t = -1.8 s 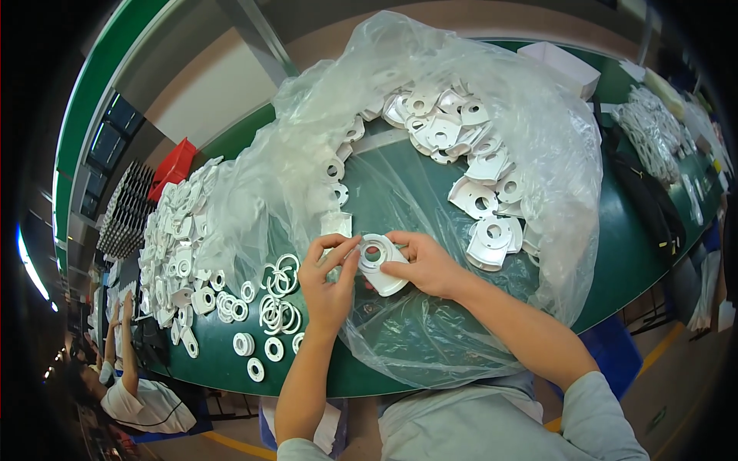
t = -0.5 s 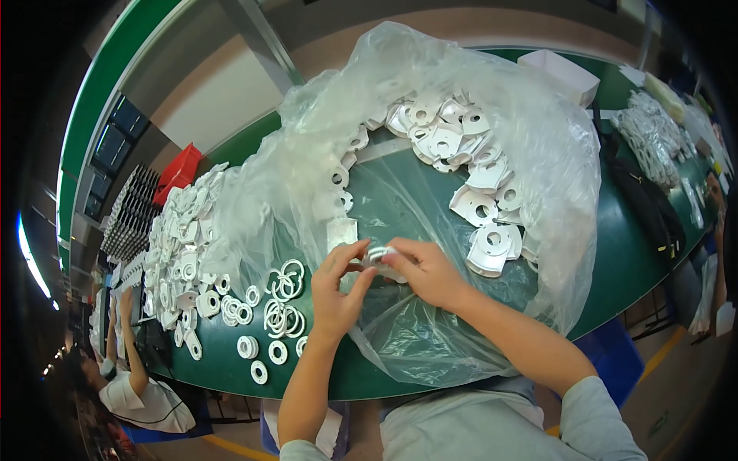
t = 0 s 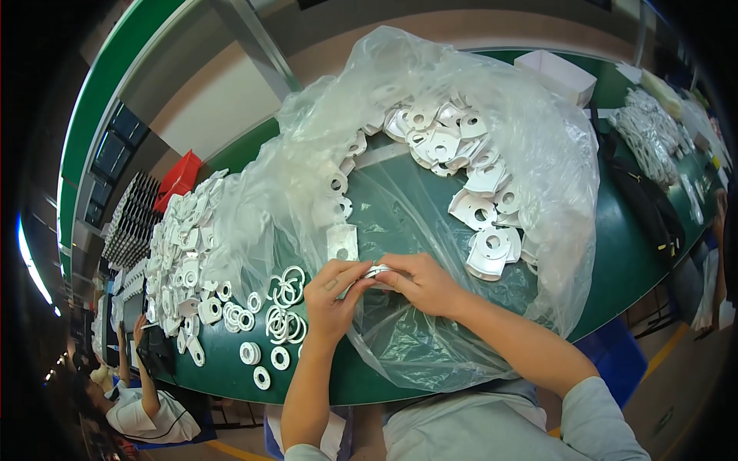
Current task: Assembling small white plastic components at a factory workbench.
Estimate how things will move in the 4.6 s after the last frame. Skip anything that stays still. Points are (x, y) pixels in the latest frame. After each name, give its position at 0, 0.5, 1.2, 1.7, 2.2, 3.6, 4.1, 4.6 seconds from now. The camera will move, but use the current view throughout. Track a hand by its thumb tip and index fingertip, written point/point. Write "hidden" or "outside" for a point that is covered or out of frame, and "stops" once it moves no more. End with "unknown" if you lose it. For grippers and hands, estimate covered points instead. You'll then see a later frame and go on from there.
white plastic plate with hole: (379, 274) (387, 289) (382, 281) hidden hidden hidden hidden hidden
white plastic plate with hole: (491, 248) (491, 248) (491, 248) (491, 248) hidden (457, 214) (381, 282) (400, 255)
left hand: (368, 280)/(367, 262) (371, 281)/(369, 268) (364, 283)/(363, 260) (173, 277)/(171, 270) (452, 332)/(459, 295) (236, 315)/(229, 305) (366, 276)/(368, 266) (357, 268)/(356, 254)
right hand: (382, 276)/(378, 277) (382, 275)/(387, 285) (389, 254)/(377, 270) (393, 260)/(386, 277) (449, 194)/(433, 202) (471, 239)/(461, 225) (399, 299)/(391, 287) (402, 254)/(402, 256)

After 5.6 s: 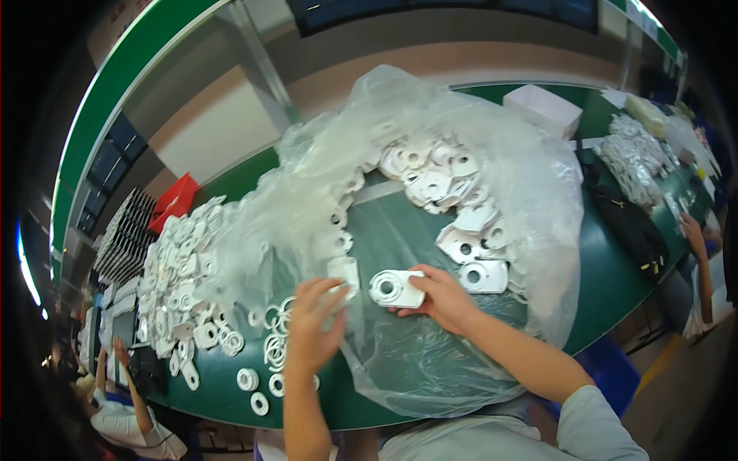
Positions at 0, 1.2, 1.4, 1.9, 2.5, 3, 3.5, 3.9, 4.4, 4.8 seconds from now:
white plastic plate with hole: (398, 289) (398, 291) (395, 291) (394, 291) (388, 293) (388, 294) (392, 296) (389, 298) stops
thin white plastic ring: hidden hidden (290, 296) (303, 288) (373, 293) (375, 294) stops
left hand: (336, 312)/(343, 293) (279, 304)/(282, 302) (276, 298)/(279, 293) (303, 292)/(304, 289) (352, 296)/(355, 297) (360, 297)/(361, 299) (364, 301)/(363, 300) (362, 302)/(363, 295) stops
right hand: (410, 277)/(398, 276) (407, 284)/(397, 280) (406, 285)/(396, 280) (399, 300)/(395, 282) (393, 310)/(388, 284) (392, 309)/(389, 285) (393, 300)/(392, 286) (392, 305)/(385, 295) (398, 307)/(387, 300) (385, 313)/(375, 302)

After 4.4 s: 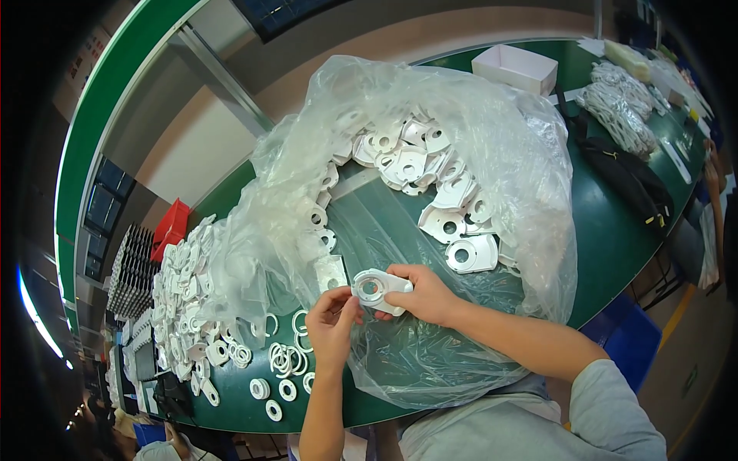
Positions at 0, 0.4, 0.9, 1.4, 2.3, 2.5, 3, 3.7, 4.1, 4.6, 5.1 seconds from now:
white plastic plate with hole: (382, 290) (378, 295) (380, 298) (384, 299) (384, 306) (385, 306) (385, 302) hidden hidden hidden hidden
white plastic plate with hole: (472, 254) (472, 254) (472, 254) (472, 254) (472, 254) (472, 254) (472, 254) (472, 254) (452, 248) (443, 261) (375, 289)
left hand: (354, 300)/(353, 289) (350, 299)/(349, 289) (355, 299)/(354, 289) (360, 302)/(359, 290) (367, 306)/(365, 294) (369, 308)/(367, 285) (362, 310)/(359, 292) (197, 294)/(190, 283) (408, 345)/(412, 319) (287, 323)/(282, 319) (287, 300)/(281, 296)
right hand: (387, 298)/(376, 292) (374, 307)/(365, 296) (378, 309)/(371, 300) (378, 290)/(371, 296) (376, 285)/(378, 309) (381, 286)/(377, 304) (389, 311)/(375, 297) (383, 296)/(377, 307) (439, 249)/(435, 237) (448, 282)/(420, 249) (374, 268)/(357, 282)

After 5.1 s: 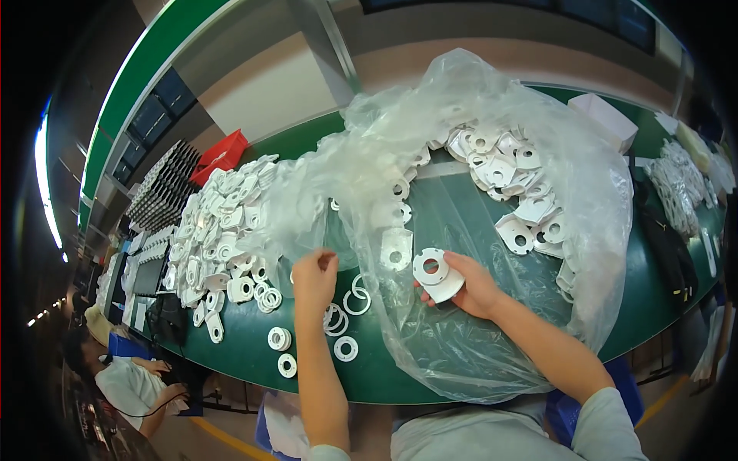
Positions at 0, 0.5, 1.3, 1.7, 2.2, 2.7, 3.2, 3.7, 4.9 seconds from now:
white plastic plate with hole: (437, 274) (431, 273) (425, 280) (426, 286) (423, 276) (430, 286) stops
white plastic washer: (313, 350) (313, 350) (313, 350) (313, 350) (311, 344) (416, 282) (420, 277) stops
bunch of thin white rings: hidden (325, 204) (342, 244) stops
left hand: (339, 259)/(333, 253) (336, 221)/(334, 213) (297, 229)/(295, 226) (294, 315)/(291, 307) (310, 358)/(304, 346) (383, 283)/(385, 279) (401, 276)/(397, 264) (315, 267)/(315, 258) (324, 236)/(326, 230)
right hand: (446, 253)/(422, 261) (436, 267)/(419, 259) (427, 272)/(414, 266) (425, 280)/(414, 262) (423, 300)/(411, 259) (443, 259)/(418, 275) (429, 278)/(413, 276) (431, 278)/(413, 276) (431, 284)/(416, 273)

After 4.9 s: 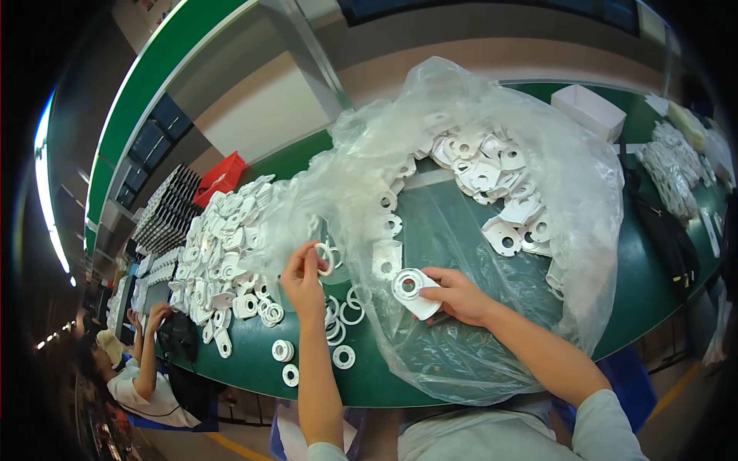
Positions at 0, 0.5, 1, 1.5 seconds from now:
thin white plastic ring: (322, 259) (399, 291) (402, 294) (409, 277)
left hand: (317, 251)/(319, 246) (393, 276)/(394, 271) (401, 281)/(402, 273) (379, 269)/(381, 264)
right hand: (421, 291)/(407, 281) (419, 308)/(401, 288) (415, 310)/(399, 291) (417, 291)/(407, 274)

